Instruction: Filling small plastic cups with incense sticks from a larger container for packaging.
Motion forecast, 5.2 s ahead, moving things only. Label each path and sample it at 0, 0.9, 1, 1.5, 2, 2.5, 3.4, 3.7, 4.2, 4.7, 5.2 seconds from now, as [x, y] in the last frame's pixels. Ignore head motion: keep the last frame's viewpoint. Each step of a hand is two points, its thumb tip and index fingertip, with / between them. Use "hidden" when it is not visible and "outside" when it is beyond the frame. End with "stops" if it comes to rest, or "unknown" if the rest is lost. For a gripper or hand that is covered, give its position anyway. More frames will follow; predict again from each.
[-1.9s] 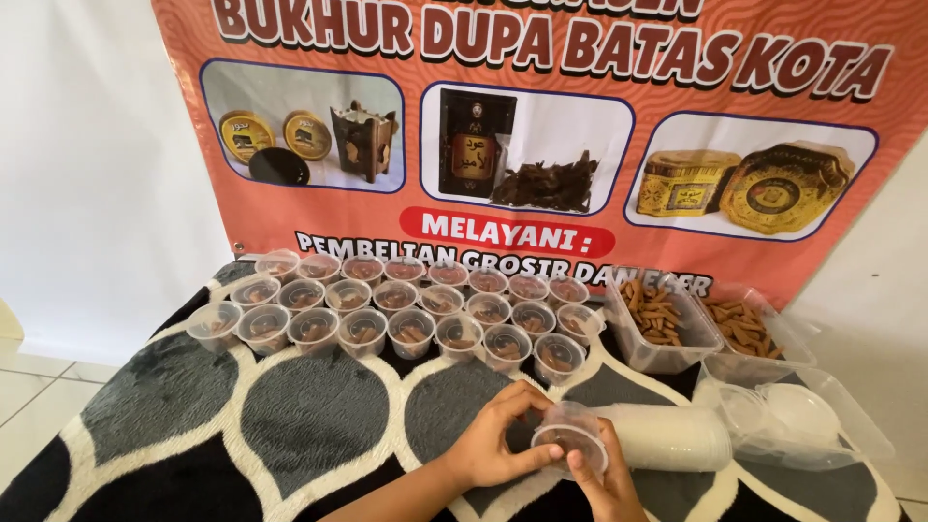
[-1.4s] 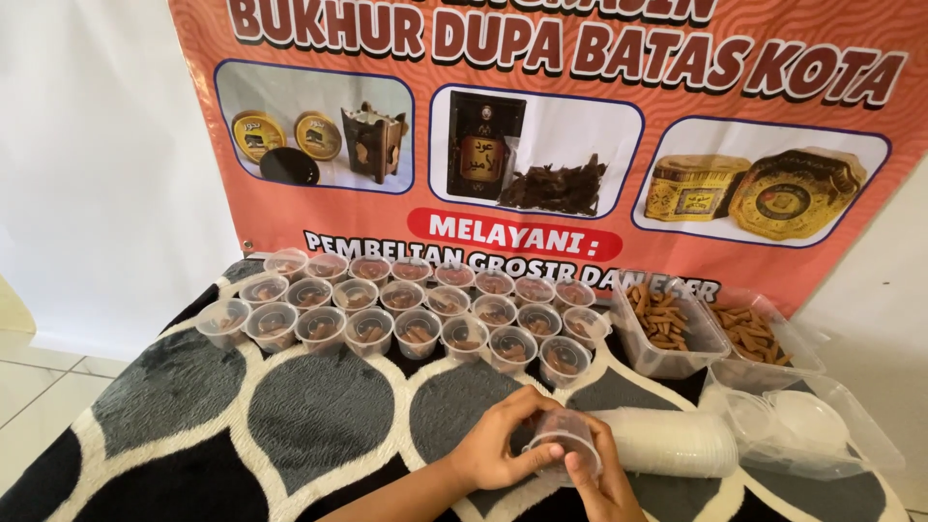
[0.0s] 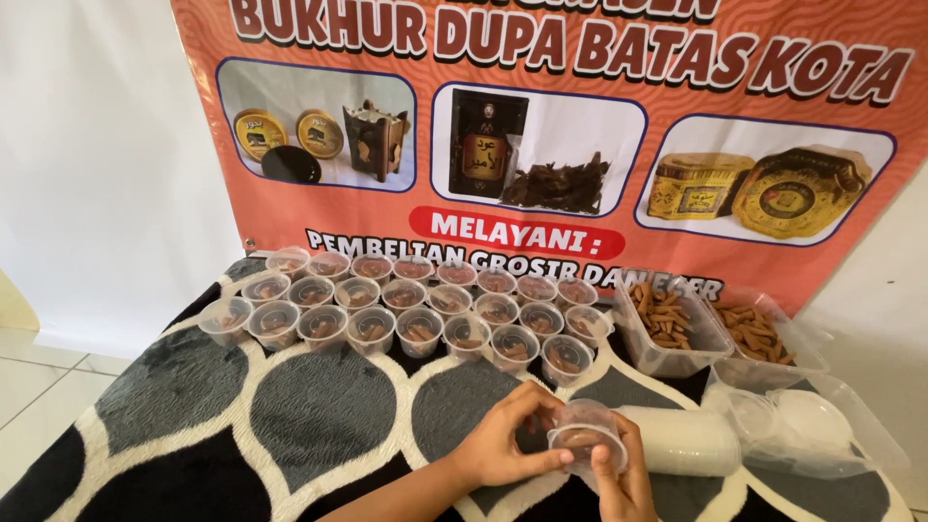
small lidded plastic cup with incense: [587, 438] [560, 446] [560, 446] [560, 446] [579, 439] [558, 443] [562, 445] [574, 440] [561, 425] [575, 454] [569, 467]
left hand: [569, 455]/[566, 414] [565, 440]/[564, 414] [564, 441]/[562, 415] [564, 441]/[562, 418] [567, 451]/[563, 411] [562, 443]/[567, 414] [563, 449]/[569, 413] [566, 454]/[564, 418] [555, 428]/[562, 399] [570, 474]/[575, 427] [565, 483]/[574, 440]
right hand: [602, 446]/[590, 417] [573, 439]/[564, 421] [571, 440]/[564, 422] [569, 443]/[561, 427] [606, 445]/[581, 426] [563, 449]/[557, 416] [567, 446]/[570, 420] [590, 458]/[568, 422] [572, 443]/[564, 425] [580, 465]/[585, 417] [569, 471]/[573, 432]

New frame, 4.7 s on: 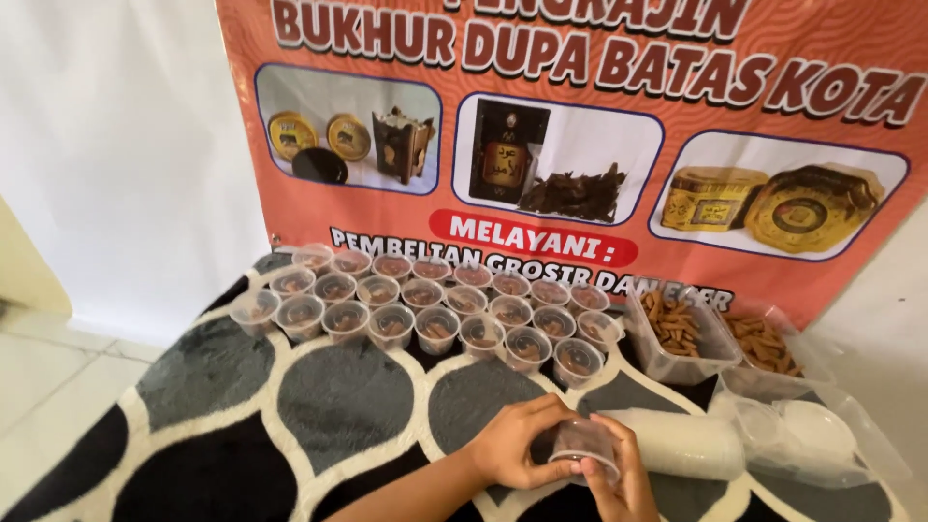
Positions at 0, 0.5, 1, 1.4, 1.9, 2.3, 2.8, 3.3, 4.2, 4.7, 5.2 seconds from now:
small lidded plastic cup with incense: [583, 449] [577, 462] [568, 449] [570, 444] [574, 449] [581, 445] [566, 439] [564, 444] [567, 444] [587, 434] [571, 432]
left hand: [578, 465]/[584, 423] [574, 472]/[583, 435] [562, 445]/[575, 415] [574, 439]/[567, 416] [576, 446]/[574, 418] [572, 453]/[576, 414] [562, 433]/[569, 411] [571, 439]/[581, 418] [575, 440]/[581, 421] [581, 456]/[580, 427] [566, 430]/[572, 402]
right hand: [586, 461]/[592, 416] [575, 466]/[580, 430] [573, 469]/[584, 428] [581, 445]/[573, 425] [582, 447]/[582, 431] [588, 449]/[596, 428] [571, 459]/[569, 435] [575, 447]/[571, 427] [578, 448]/[576, 433] [595, 444]/[597, 420] [572, 448]/[574, 419]

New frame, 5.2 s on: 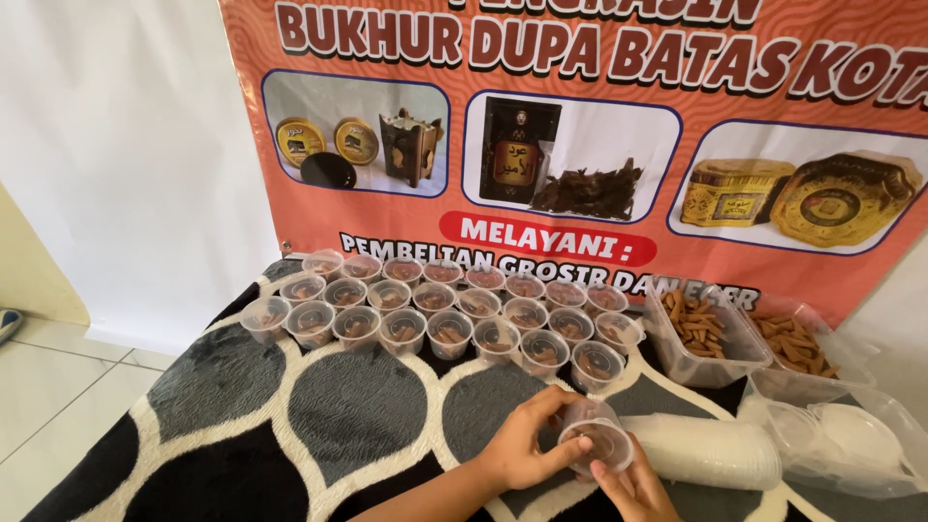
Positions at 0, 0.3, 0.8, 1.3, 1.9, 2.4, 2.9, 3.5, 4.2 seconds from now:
small lidded plastic cup with incense: [593, 439] [598, 446] [597, 449] [599, 452] [611, 442] [592, 452] [594, 458] [599, 453] [593, 440]
left hand: [588, 438]/[592, 407] [591, 450]/[594, 417] [593, 453]/[594, 420] [596, 456]/[595, 422] [603, 472]/[600, 426] [584, 447]/[582, 424] [590, 458]/[576, 435] [594, 456]/[583, 429] [583, 440]/[583, 414]
right hand: [594, 457]/[595, 425] [606, 455]/[600, 421] [603, 455]/[597, 432] [602, 454]/[600, 439] [617, 452]/[617, 423] [586, 467]/[589, 435] [592, 465]/[599, 458] [601, 463]/[607, 447] [596, 478]/[590, 450]

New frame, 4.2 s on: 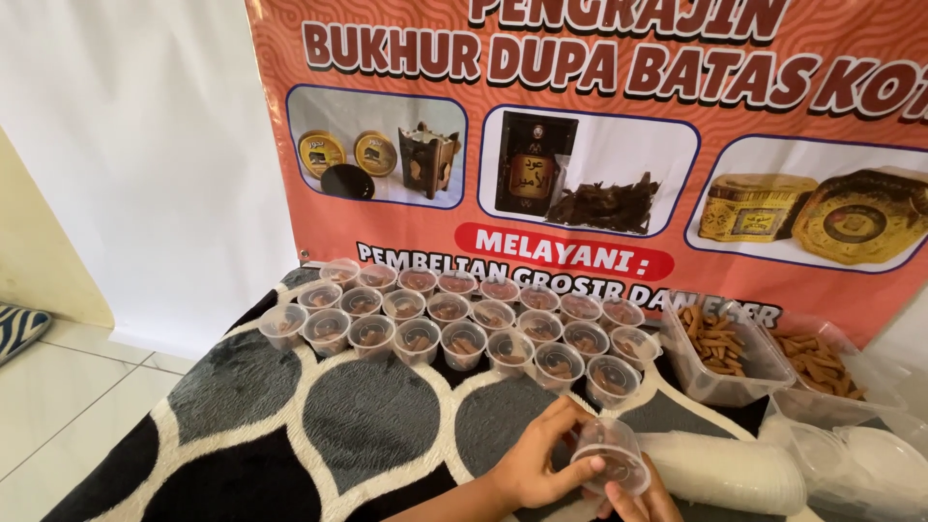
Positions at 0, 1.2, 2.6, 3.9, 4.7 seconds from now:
small lidded plastic cup with incense: [610, 458] [622, 461] [615, 477] [608, 464] [610, 476]
left hand: [601, 458]/[600, 432] [615, 499]/[607, 451] [610, 475]/[598, 454] [598, 456]/[601, 435] [606, 470]/[601, 453]
right hand: [613, 498]/[607, 469] [631, 474]/[637, 446] unknown

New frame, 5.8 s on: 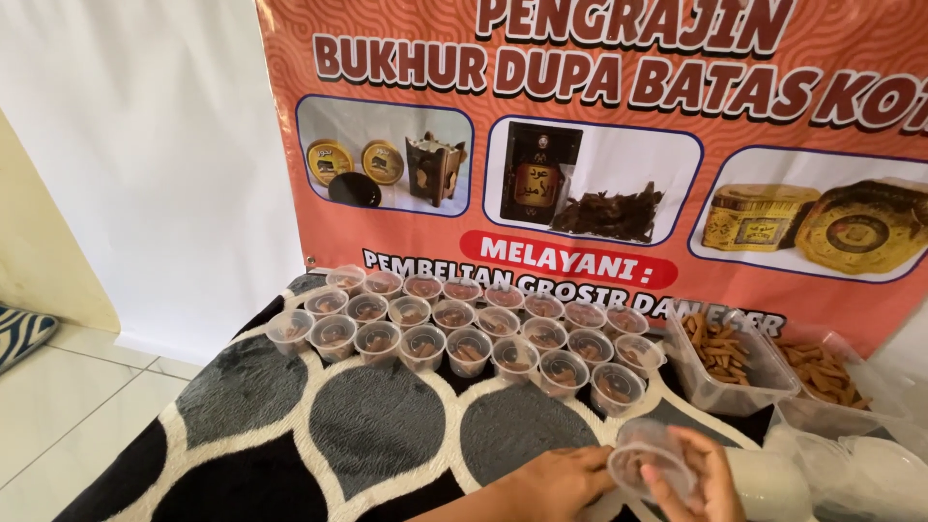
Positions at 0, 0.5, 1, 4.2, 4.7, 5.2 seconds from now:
small lidded plastic cup with incense: [648, 458] [689, 413] [678, 409] [675, 396] stops
left hand: outside/[640, 478] outside/[653, 512] outside/[650, 512] unknown
right hand: [641, 467]/[669, 435] [693, 407]/[708, 393] [686, 398]/[700, 384] [545, 503]/[541, 505] [543, 507]/[550, 506] [647, 498]/[642, 494]

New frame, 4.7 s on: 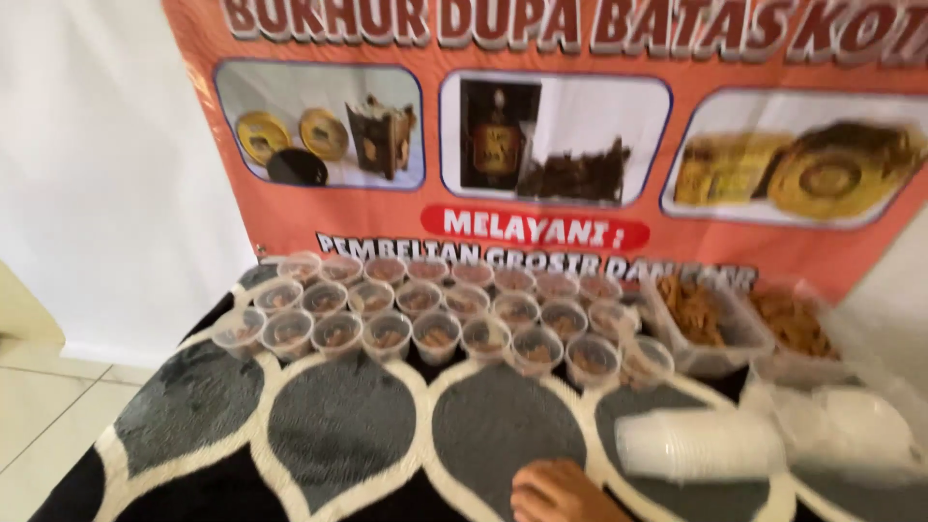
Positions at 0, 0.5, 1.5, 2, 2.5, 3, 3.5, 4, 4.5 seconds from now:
stack of empty plastic cups: [699, 445] [702, 455] [689, 462] [685, 465] stops
small clear plastic cup without lid: hidden hidden [629, 464] [597, 475] [546, 484] [543, 462] [544, 459] [542, 461] [543, 451]
right hand: [511, 514]/[519, 510] [619, 495]/[614, 486] [683, 464]/[666, 432] [685, 466]/[676, 438] [686, 432]/[677, 411] [686, 331]/[652, 309] [684, 334]/[661, 318] [692, 336]/[686, 356] [618, 395]/[572, 374]

